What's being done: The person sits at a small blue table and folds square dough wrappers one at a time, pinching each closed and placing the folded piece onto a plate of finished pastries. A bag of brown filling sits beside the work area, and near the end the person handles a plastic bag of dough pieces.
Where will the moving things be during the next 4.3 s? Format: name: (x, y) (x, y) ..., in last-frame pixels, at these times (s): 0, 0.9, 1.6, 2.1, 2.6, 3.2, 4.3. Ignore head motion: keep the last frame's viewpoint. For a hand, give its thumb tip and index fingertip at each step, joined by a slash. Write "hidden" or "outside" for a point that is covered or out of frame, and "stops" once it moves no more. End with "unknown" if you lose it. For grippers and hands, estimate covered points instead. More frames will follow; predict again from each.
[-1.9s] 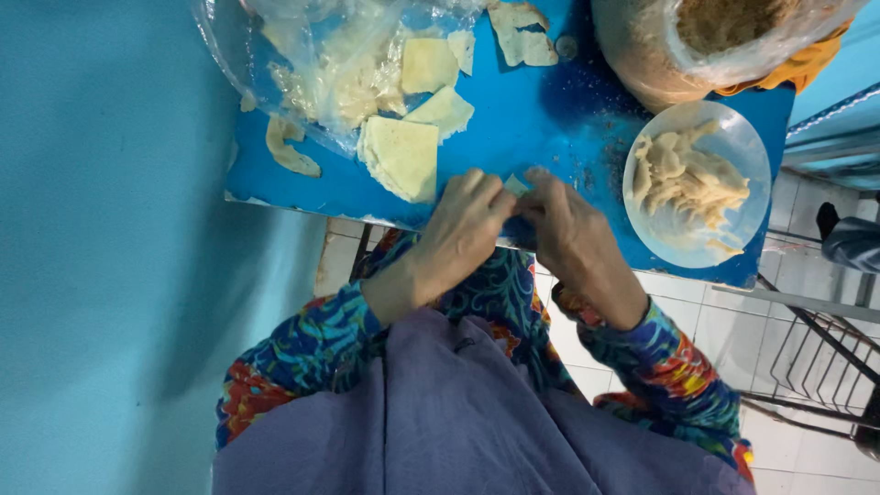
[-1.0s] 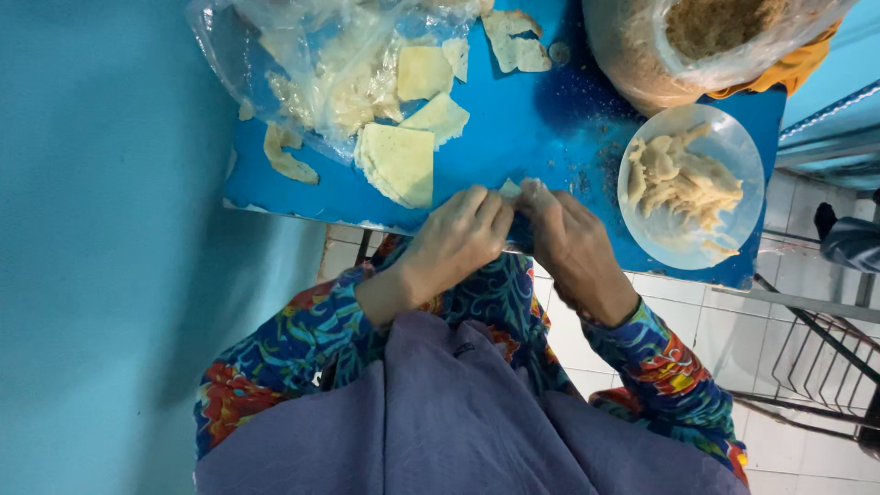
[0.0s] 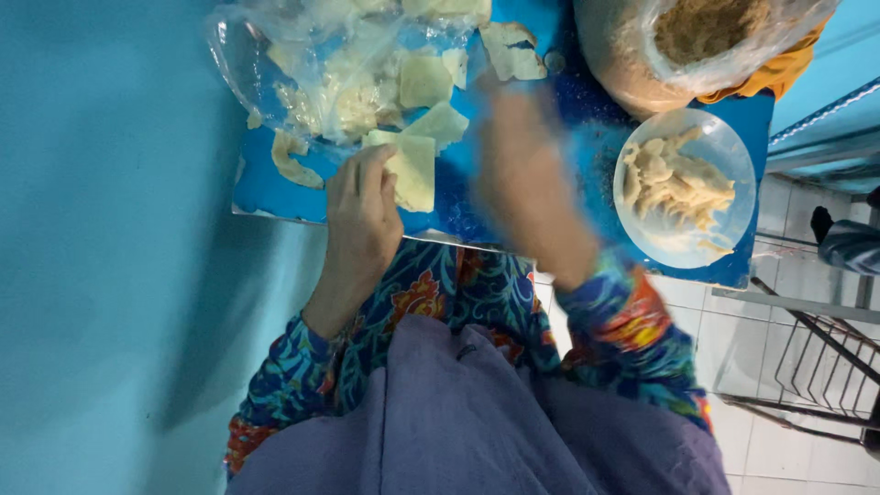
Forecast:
pale yellow dough wrapper: (408, 165) (515, 199) (522, 213) (524, 213) (524, 213) (518, 210) (520, 199)
left hand: (391, 177)/(391, 149) (479, 223)/(487, 196) (492, 240)/(500, 232) (487, 236)/(498, 229) (487, 220)/(485, 205) (496, 219)/(486, 215) (496, 234)/(508, 222)
right hand: (489, 138)/(486, 81) (538, 233)/(523, 193) (552, 206)/(529, 166) (720, 35)/(706, 9) (711, 13)/outside (550, 234)/(537, 210) (527, 242)/(538, 208)

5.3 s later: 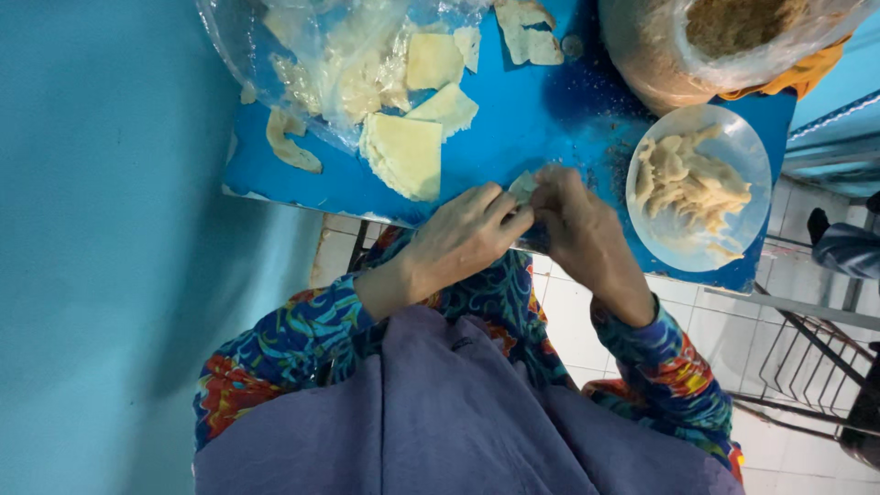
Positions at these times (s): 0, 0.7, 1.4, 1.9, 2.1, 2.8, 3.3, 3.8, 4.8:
pale yellow dough wrapper: hidden hidden hidden (412, 154) (414, 152) (505, 199) (520, 202) stops
left hand: (508, 222)/(517, 212) (518, 200)/(510, 188) (515, 211)/(509, 161) (400, 173)/(397, 124) (383, 160)/(383, 116) (462, 197)/(469, 162) (493, 234)/(497, 219) (490, 229)/(500, 218) (498, 199)/(490, 182)
right hand: (543, 210)/(546, 177) (543, 203)/(545, 170) (546, 217)/(545, 168) (591, 109)/(582, 68) (438, 177)/(440, 107) (544, 221)/(529, 185) (633, 262)/(652, 209) (562, 222)/(537, 177) (687, 19)/(687, 13)

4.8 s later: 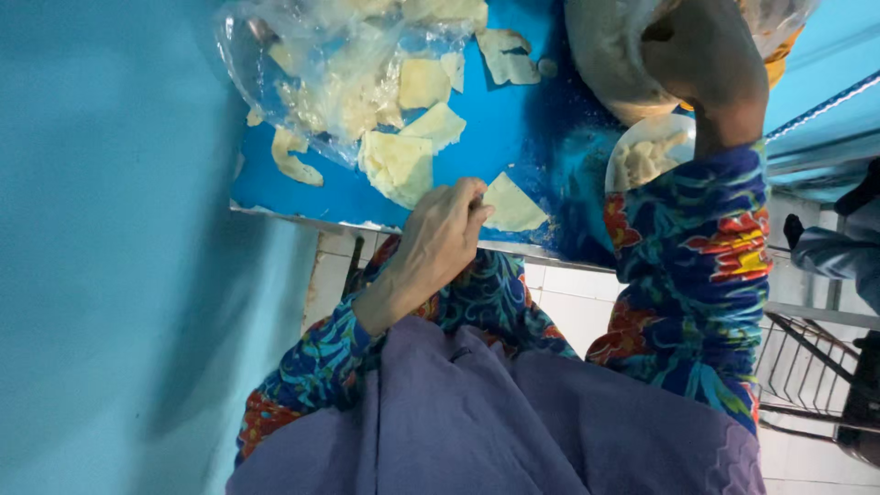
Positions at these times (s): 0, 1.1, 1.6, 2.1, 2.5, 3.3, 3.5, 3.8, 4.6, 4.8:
left hand: (488, 209)/(480, 193) (485, 227)/(483, 207) (481, 236)/(500, 215) (483, 234)/(499, 212) (484, 231)/(493, 220) (490, 211)/(492, 210) (488, 213)/(496, 205) (487, 230)/(499, 211) (485, 212)/(490, 206) (481, 215)/(483, 211)
right hand: (650, 41)/(650, 36) (548, 219)/(555, 189) (551, 219)/(555, 169) (548, 219)/(551, 170) (534, 221)/(535, 167) (522, 214)/(515, 159) (513, 216)/(511, 151) (521, 227)/(519, 175) (521, 211)/(526, 169) (524, 215)/(518, 175)

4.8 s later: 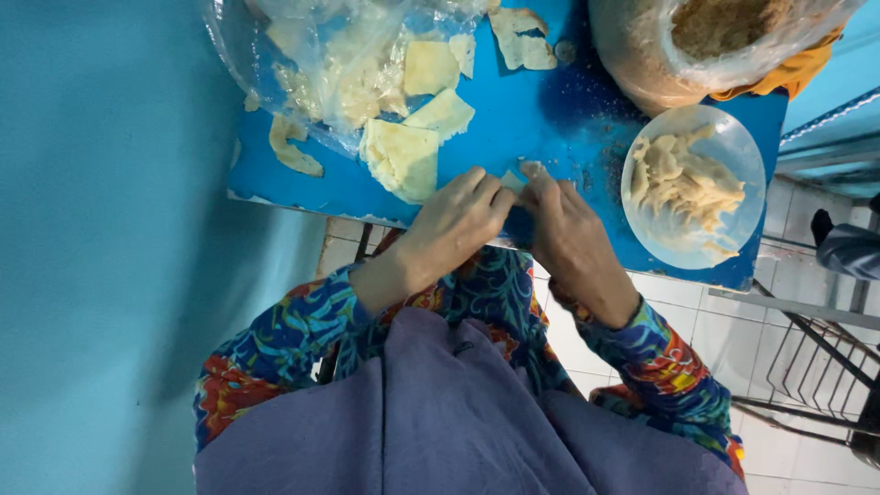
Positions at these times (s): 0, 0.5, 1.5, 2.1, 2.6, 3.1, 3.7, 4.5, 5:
pale yellow dough wrapper: hidden hidden (456, 157) (555, 180) (521, 214) (533, 215) stops
left hand: (490, 207)/(492, 204) (514, 209)/(503, 155) (451, 150)/(441, 136) (520, 202)/(530, 188) (506, 238)/(520, 224) (505, 230)/(515, 221) (508, 227)/(505, 220) (490, 232)/(498, 224) (510, 244)/(515, 217)
right hand: (535, 209)/(529, 167) (541, 232)/(525, 164) (464, 168)/(486, 100) (605, 184)/(603, 122) (536, 228)/(519, 183) (743, 96)/(727, 66) outside/(691, 3) (562, 230)/(568, 203) (563, 229)/(575, 180)

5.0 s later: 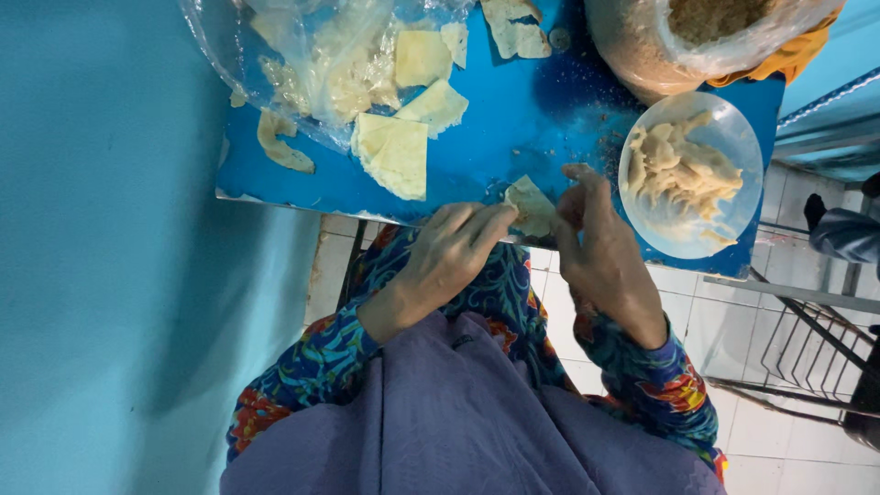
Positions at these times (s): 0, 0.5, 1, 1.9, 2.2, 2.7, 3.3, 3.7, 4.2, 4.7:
pale yellow dough wrapper: (529, 208) (524, 196) (526, 192) (522, 194) (521, 195) (527, 173) hidden hidden hidden hidden
pale yellow dough wrapper: hidden hidden hidden hidden hidden hidden (401, 150) (465, 167) (525, 190) (535, 192)
left hand: (507, 237)/(512, 210) (499, 237)/(512, 221) (504, 205)/(518, 189) (511, 203)/(513, 191) (497, 217)/(501, 202) (481, 174)/(467, 113) (405, 161)/(401, 156) (429, 143)/(443, 130) (508, 180)/(515, 159) (519, 170)/(529, 171)
right hand: (561, 221)/(572, 171) (542, 226)/(540, 176) (527, 207)/(535, 151) (540, 212)/(539, 159) (543, 218)/(541, 182) (545, 193)/(545, 132) (443, 185)/(452, 106) (481, 168)/(506, 99) (536, 189)/(565, 130) (543, 208)/(591, 149)

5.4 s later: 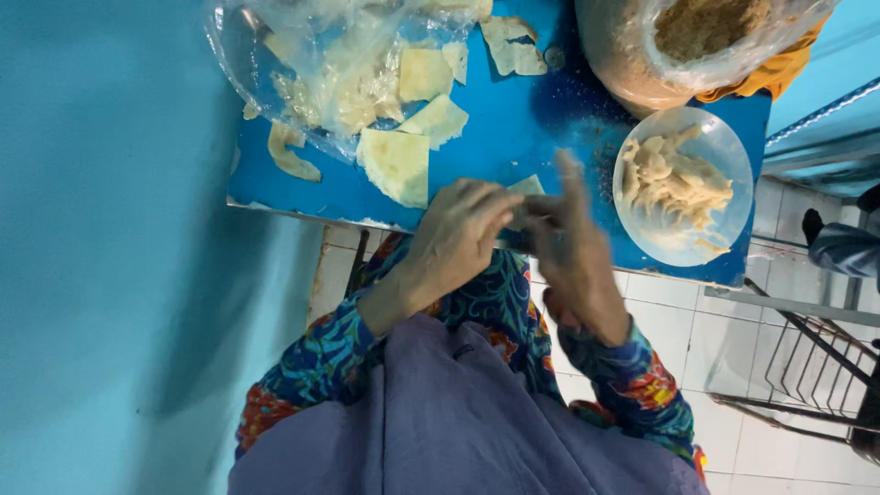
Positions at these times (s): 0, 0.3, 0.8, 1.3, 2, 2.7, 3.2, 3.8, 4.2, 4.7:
pale yellow dough wrapper: (527, 193) (528, 207) (527, 213) (527, 213) (527, 213) (524, 212) (527, 214) (527, 214) (514, 208) (522, 214)
left hand: (506, 218)/(517, 198) (502, 238)/(507, 225) (505, 243)/(509, 225) (507, 256)/(512, 230) (504, 251)/(513, 235) (501, 250)/(513, 229) (499, 241)/(506, 229) (503, 220)/(493, 200) (496, 217)/(486, 201) (499, 221)/(495, 214)
right hand: (541, 210)/(575, 146) (621, 214)/(612, 184) (628, 264)/(642, 217) (595, 238)/(583, 207) (597, 219)/(581, 196) (567, 230)/(555, 182) (724, 9)/outside (704, 30)/(713, 25) (521, 222)/(528, 203) (550, 222)/(568, 193)

